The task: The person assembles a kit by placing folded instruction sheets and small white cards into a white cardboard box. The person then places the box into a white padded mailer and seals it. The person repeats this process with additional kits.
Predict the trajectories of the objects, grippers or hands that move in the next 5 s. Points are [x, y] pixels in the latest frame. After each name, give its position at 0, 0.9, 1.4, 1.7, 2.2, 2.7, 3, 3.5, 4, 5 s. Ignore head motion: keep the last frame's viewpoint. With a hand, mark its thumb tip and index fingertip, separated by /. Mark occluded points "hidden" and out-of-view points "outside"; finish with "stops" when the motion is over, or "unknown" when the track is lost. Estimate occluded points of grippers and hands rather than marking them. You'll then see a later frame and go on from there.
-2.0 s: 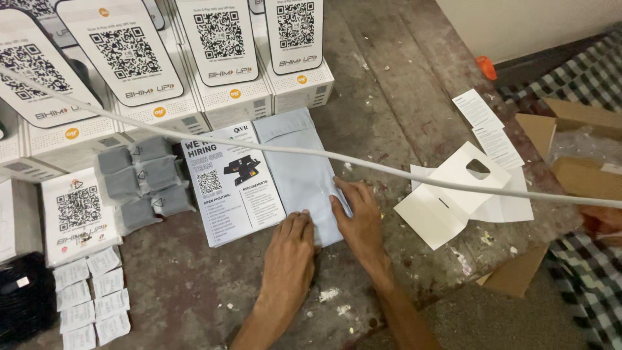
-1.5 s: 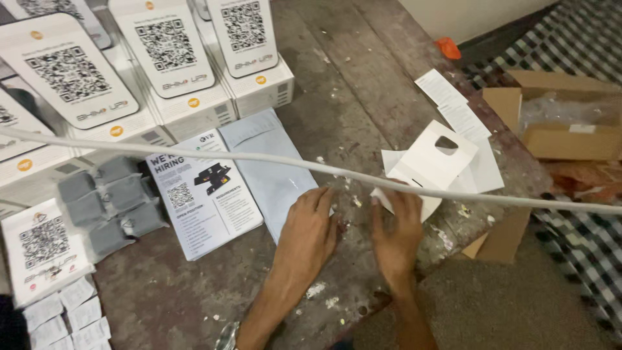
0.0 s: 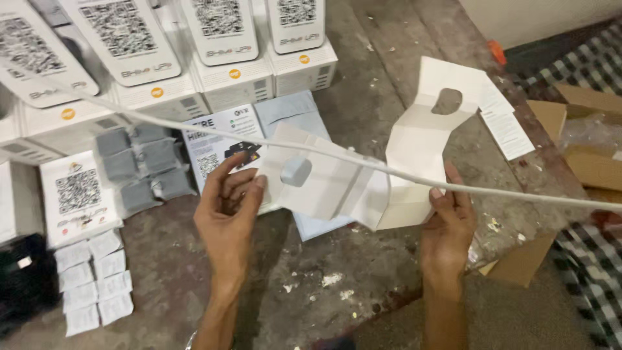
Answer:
white folded cardboard insert: [326, 181] [98, 348] [139, 313] [152, 293] [128, 280] [124, 266] [118, 269] [127, 264] outside outside
white folded cardboard insert: [426, 146] [262, 168] stops
left hand: [257, 187]/[242, 160] [12, 303]/[24, 287] [45, 266]/[69, 239] [71, 282]/[106, 241] [73, 276]/[72, 235] [58, 281]/[51, 251] [53, 280]/[47, 251] [44, 282]/[30, 248] outside outside
right hand: [435, 191]/[444, 167] [250, 214]/[252, 187] [187, 280]/[188, 262] [178, 255]/[180, 238] [149, 242]/[143, 221] [145, 262]/[164, 223] [126, 268]/[145, 220] [135, 265]/[145, 223] outside outside

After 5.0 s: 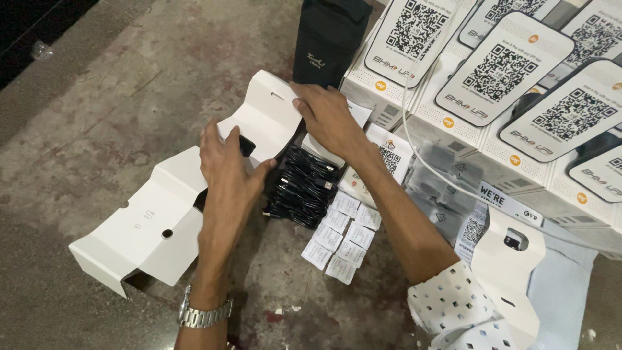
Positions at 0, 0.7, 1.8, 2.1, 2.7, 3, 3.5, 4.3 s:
white folded cardboard insert: [505, 272] [505, 272] [496, 267] [472, 268] [459, 294] [466, 287] [470, 295] [466, 292]
left hand: [274, 163]/[235, 128] [322, 175]/[302, 140] [491, 306]/[501, 288] [481, 307]/[491, 279] [477, 276]/[472, 251] [494, 284]/[486, 250] [495, 291]/[481, 259] [485, 285]/[477, 262]
right hand: [298, 100]/[293, 83] [363, 145]/[355, 121] [553, 337]/[559, 310] [536, 322]/[541, 293] [545, 301]/[562, 275] [493, 311]/[532, 282] [508, 314]/[521, 296] [492, 301]/[503, 286]

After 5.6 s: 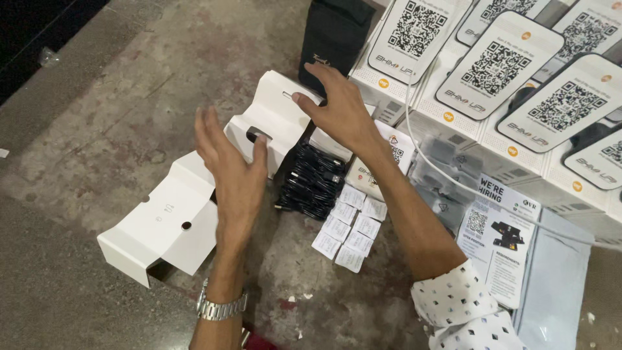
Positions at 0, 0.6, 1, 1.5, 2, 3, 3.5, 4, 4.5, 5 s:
white QR instruction leaflet: outside outside outside outside outside outside outside [616, 319] [529, 224] [495, 211]
white QR instruction leaflet: outside outside outside outside outside outside outside outside [510, 284] [523, 284]
left hand: [264, 140]/[210, 109] [288, 155]/[242, 121] [288, 157]/[237, 123] [499, 261]/[527, 232] outside outside outside [592, 340]/[578, 310] [519, 247]/[506, 247] [492, 227]/[484, 221]
right hand: [296, 96]/[311, 64] [313, 105]/[305, 87] [369, 127]/[368, 101] [530, 274]/[530, 253] outside outside outside outside/[594, 335] [546, 276]/[531, 261] [556, 288]/[547, 277]

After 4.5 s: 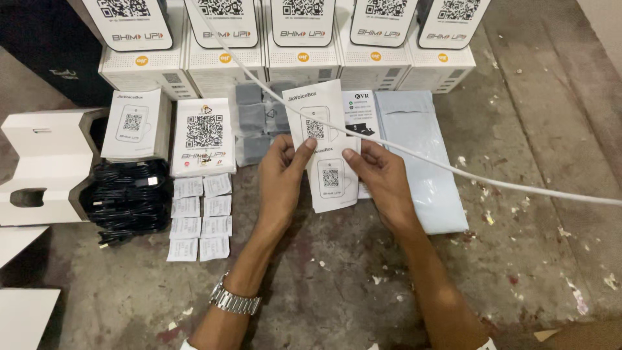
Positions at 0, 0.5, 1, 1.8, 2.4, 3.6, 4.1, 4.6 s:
white QR instruction leaflet: [315, 117] [286, 122] [347, 160] [168, 131] [130, 112] [126, 116] stops
white QR instruction leaflet: [332, 178] [349, 170] [347, 155] [167, 127] [129, 110] [126, 114] stops
left hand: [310, 143]/[309, 148] [279, 139]/[279, 137] [317, 157]/[325, 154] [133, 178]/[114, 163] [169, 192]/[175, 182] [276, 205]/[267, 188] [273, 209]/[272, 192] [254, 201]/[258, 189]
right hand: [346, 154]/[340, 147] [368, 157]/[364, 152] [374, 148]/[372, 139] [189, 131]/[189, 115] [147, 107]/[144, 90] [255, 177]/[246, 165] [252, 187]/[242, 174] [252, 199]/[244, 170]

